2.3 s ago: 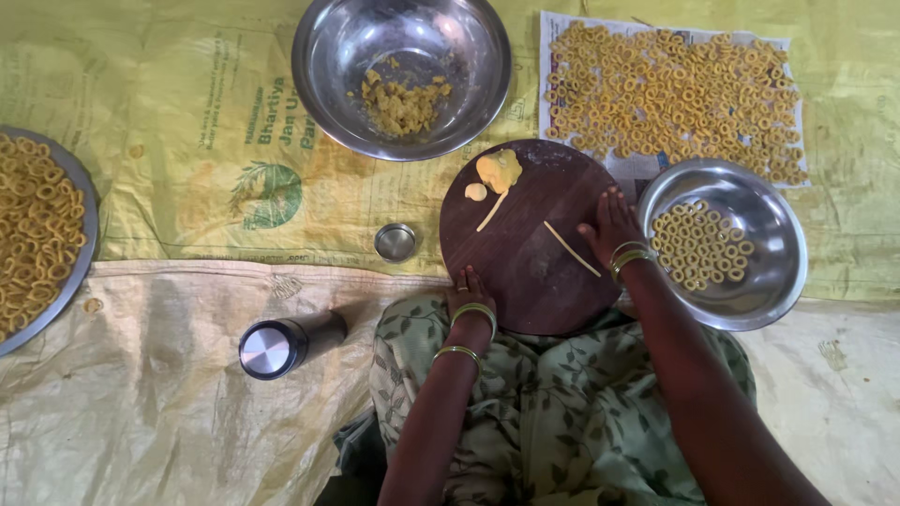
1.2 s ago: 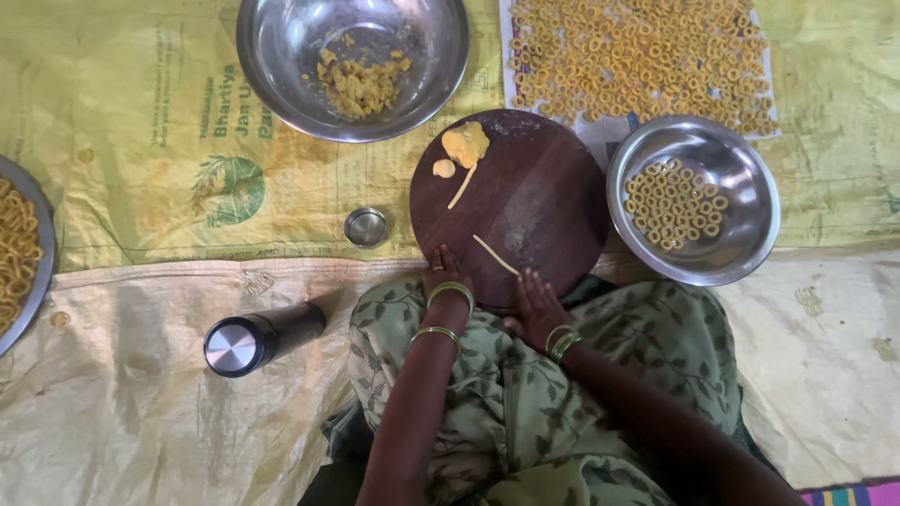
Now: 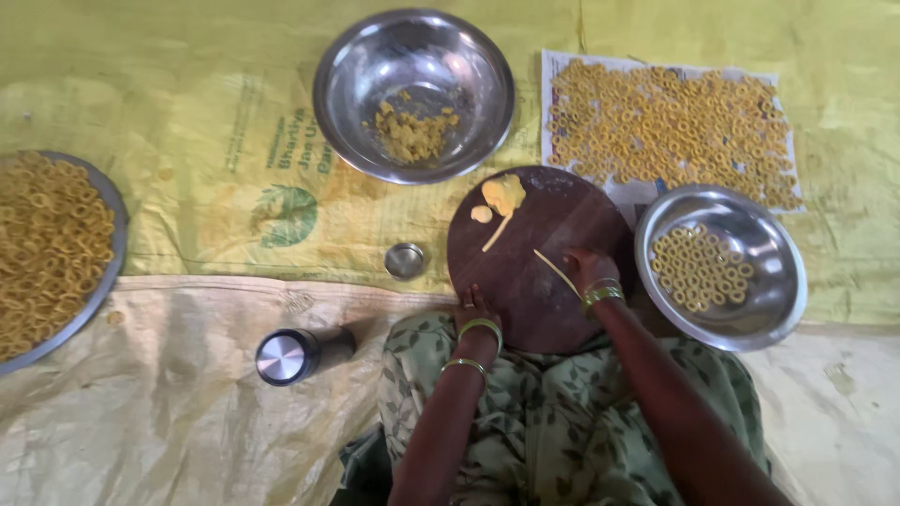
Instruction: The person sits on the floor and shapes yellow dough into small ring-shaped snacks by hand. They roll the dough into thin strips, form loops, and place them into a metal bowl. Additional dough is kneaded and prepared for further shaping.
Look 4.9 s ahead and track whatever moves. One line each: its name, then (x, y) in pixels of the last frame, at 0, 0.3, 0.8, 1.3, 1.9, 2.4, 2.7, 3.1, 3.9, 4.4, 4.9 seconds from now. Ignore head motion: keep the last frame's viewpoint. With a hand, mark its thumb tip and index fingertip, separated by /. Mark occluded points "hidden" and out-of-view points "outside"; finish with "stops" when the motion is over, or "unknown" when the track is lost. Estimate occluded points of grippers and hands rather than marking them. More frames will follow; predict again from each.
thin yellow dough strip: (557, 273) (540, 255) (563, 258) (530, 301) (528, 305) (530, 306) (531, 306) (531, 306) (533, 302) (546, 316) (540, 264)
small yellow dough rings: hidden hidden hidden hidden hidden hidden hidden hidden hidden (530, 330) (524, 302)
left hand: (494, 319)/(486, 300) (494, 323)/(489, 311) (497, 315)/(489, 301) (521, 300)/(525, 305) (526, 305)/(528, 298) (527, 305)/(527, 299) (529, 308)/(524, 293) (531, 310)/(526, 294) (528, 321)/(503, 274) (526, 320)/(511, 276) (516, 299)/(494, 276)
right hand: (567, 260)/(570, 254) (539, 251)/(541, 251) (586, 261)/(587, 252) (540, 317)/(538, 308) (541, 309)/(538, 304) (540, 312)/(537, 308) (538, 316)/(538, 311) (540, 316)/(539, 309) (541, 321)/(535, 308) (566, 319)/(549, 308) (540, 304)/(540, 289)

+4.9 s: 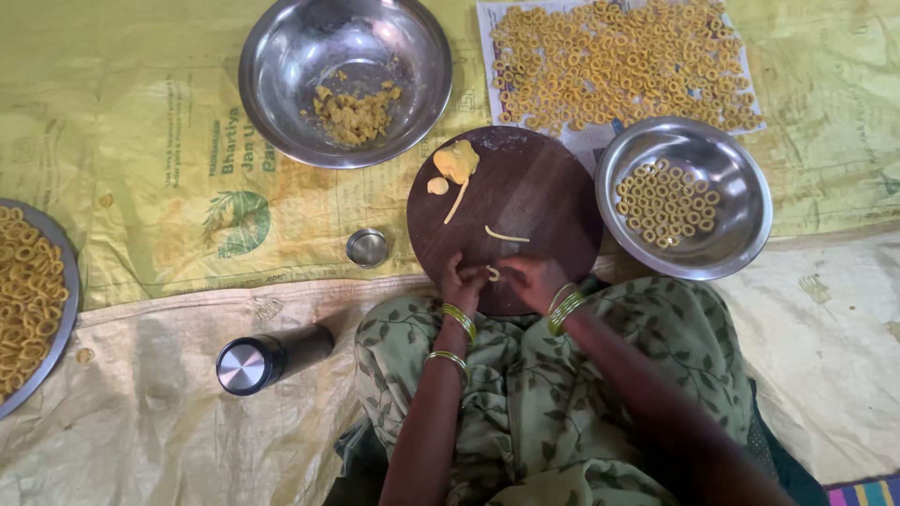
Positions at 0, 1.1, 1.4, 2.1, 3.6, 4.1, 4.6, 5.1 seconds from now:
thin yellow dough strip: (505, 236) (505, 236) (505, 236) (505, 236) (491, 233) (485, 269) (486, 264) (495, 266)
left hand: (486, 271)/(463, 251) (494, 272)/(472, 251) (495, 271)/(471, 249) (499, 279)/(475, 251) (479, 271)/(484, 266) (481, 264)/(484, 257) (482, 267)/(477, 252) (493, 276)/(478, 249)
right hand: (504, 273)/(502, 258) (513, 267)/(508, 252) (511, 272)/(508, 263) (512, 278)/(509, 269) (492, 233)/(493, 228) (501, 266)/(497, 263) (502, 272)/(495, 267) (512, 266)/(511, 256)

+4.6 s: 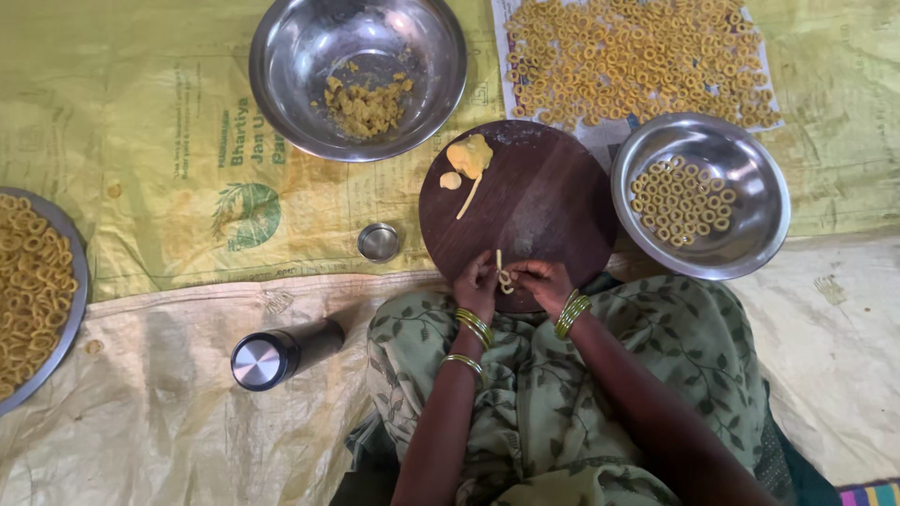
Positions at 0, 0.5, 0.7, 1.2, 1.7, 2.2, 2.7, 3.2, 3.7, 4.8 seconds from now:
thin yellow dough strip: (499, 266) (509, 268) (509, 260) (509, 240) (509, 222) stops
small yellow dough rings: (506, 288) (510, 285) (513, 287) (507, 284) (508, 285) (506, 283) (506, 277) (506, 275) (499, 267) (503, 266)
left hand: (495, 269)/(490, 253) (506, 278)/(491, 250) (509, 286)/(492, 248) (504, 276)/(487, 253) (502, 273)/(472, 253) (505, 274)/(477, 253) (499, 271)/(478, 250) (498, 267)/(475, 247) (494, 266)/(471, 243) (492, 269)/(472, 250)
right hand: (515, 274)/(508, 269) (526, 269)/(525, 259) (532, 283)/(513, 267) (535, 269)/(527, 261) (513, 270)/(510, 261) (518, 268)/(507, 260) (526, 264)/(516, 254) (512, 263)/(511, 256) (508, 286)/(502, 270) (520, 265)/(514, 252)

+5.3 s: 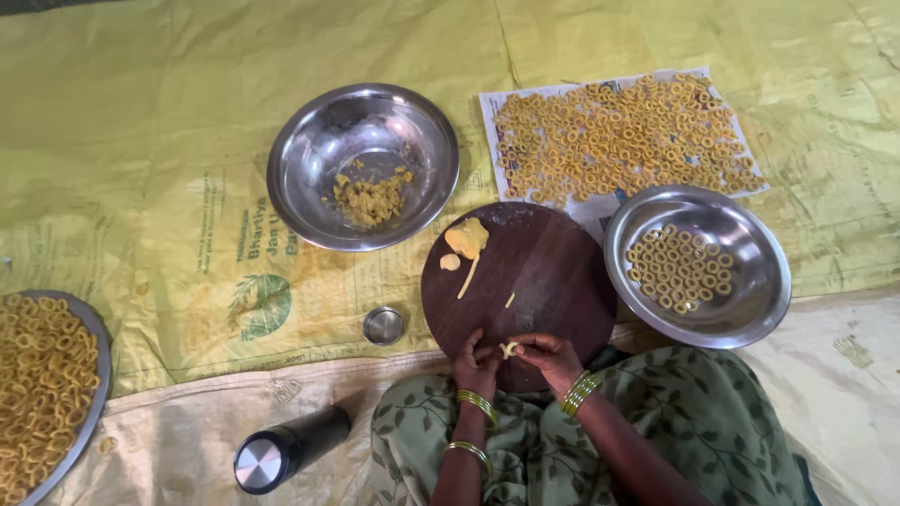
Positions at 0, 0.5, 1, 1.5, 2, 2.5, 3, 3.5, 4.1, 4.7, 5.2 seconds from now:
small yellow dough rings: (508, 349) (510, 346) (517, 348) (541, 332) (572, 340) (593, 366) (574, 347) (574, 339) stops
left hand: (499, 350)/(480, 331) (500, 348)/(482, 329) (501, 350)/(492, 331) (505, 357)/(499, 336) (506, 365)/(502, 344) (495, 338)/(494, 310) (502, 322)/(508, 305) (467, 272)/(458, 272) (460, 236)/(454, 227) (461, 243)/(449, 227) (484, 234)/(456, 213)
right hand: (520, 347)/(513, 340) (527, 347)/(523, 340) (523, 350)/(521, 341) (557, 332)/(550, 325) (586, 337)/(575, 330) (614, 357)/(591, 350) (585, 341)/(574, 338) (582, 332)/(571, 330) (581, 338)/(569, 337) (581, 329)/(570, 327) (580, 330)/(569, 328)

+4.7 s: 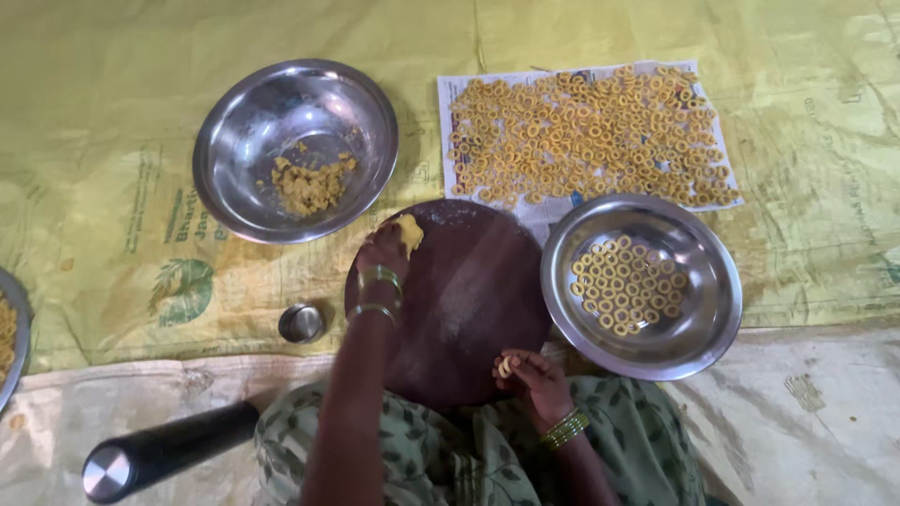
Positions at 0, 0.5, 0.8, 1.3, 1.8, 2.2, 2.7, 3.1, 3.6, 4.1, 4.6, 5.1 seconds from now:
yellow dough lump: (406, 232) (406, 226) (424, 261) (457, 330) stops
small yellow dough rings: (505, 367) (506, 368) (509, 364) (512, 360) (514, 365) (514, 366) (519, 366) (509, 369) (517, 366) (688, 321) hidden hidden
left hand: (404, 245)/(394, 225) (431, 236)/(402, 210) (427, 211)/(404, 190) (476, 345)/(457, 302) (472, 348)/(466, 321) (461, 322)/(463, 319) (468, 336)/(455, 305) (463, 331)/(452, 312) (454, 326)/(446, 308) (463, 339)/(446, 309) (462, 339)/(448, 318) (462, 339)/(447, 320)
right hand: (514, 359)/(505, 354) (516, 359)/(506, 354) (517, 357)/(507, 353) (523, 351)/(514, 345) (524, 357)/(515, 351) (523, 358)/(513, 352) (527, 358)/(519, 352) (519, 360)/(510, 354) (529, 355)/(518, 350) (685, 317)/(690, 307) (614, 315)/(621, 307) (631, 304)/(636, 298)

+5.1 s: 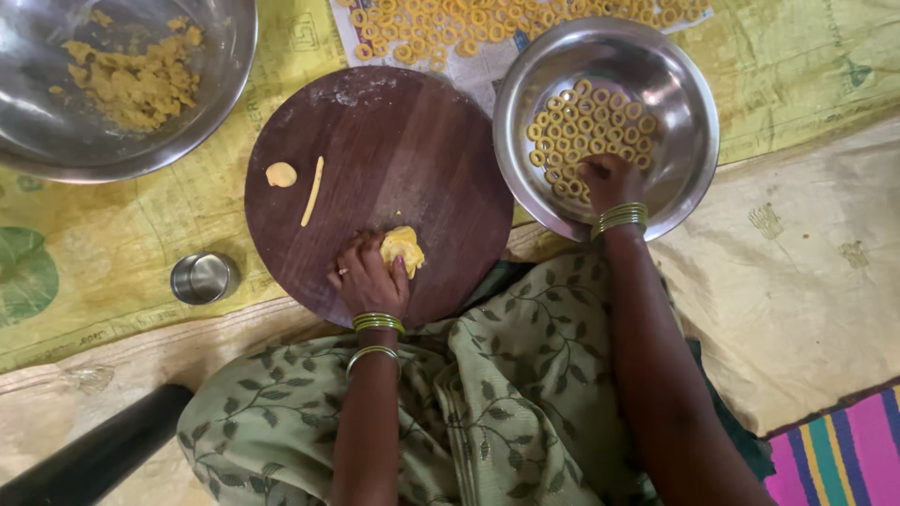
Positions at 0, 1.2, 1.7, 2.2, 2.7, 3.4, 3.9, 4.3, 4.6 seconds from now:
yellow dough lump: (401, 250) (401, 251) (398, 249) (399, 251) (388, 254) (384, 234) (393, 218) (401, 212) (401, 202)
left hand: (399, 254)/(376, 234) (400, 256)/(376, 236) (397, 254)/(374, 233) (401, 256)/(370, 227) (412, 266)/(337, 218) (384, 244)/(360, 221) (396, 257)/(375, 226) (426, 233)/(368, 194) (403, 223)/(381, 194)
right hand: (578, 169)/(582, 161) (574, 163)/(576, 160) (565, 185)/(564, 181) (572, 152)/(571, 152) (444, 266)/(435, 238) (442, 266)/(428, 239) (441, 267)/(424, 240) (442, 258)/(431, 230) (443, 249)/(434, 229)

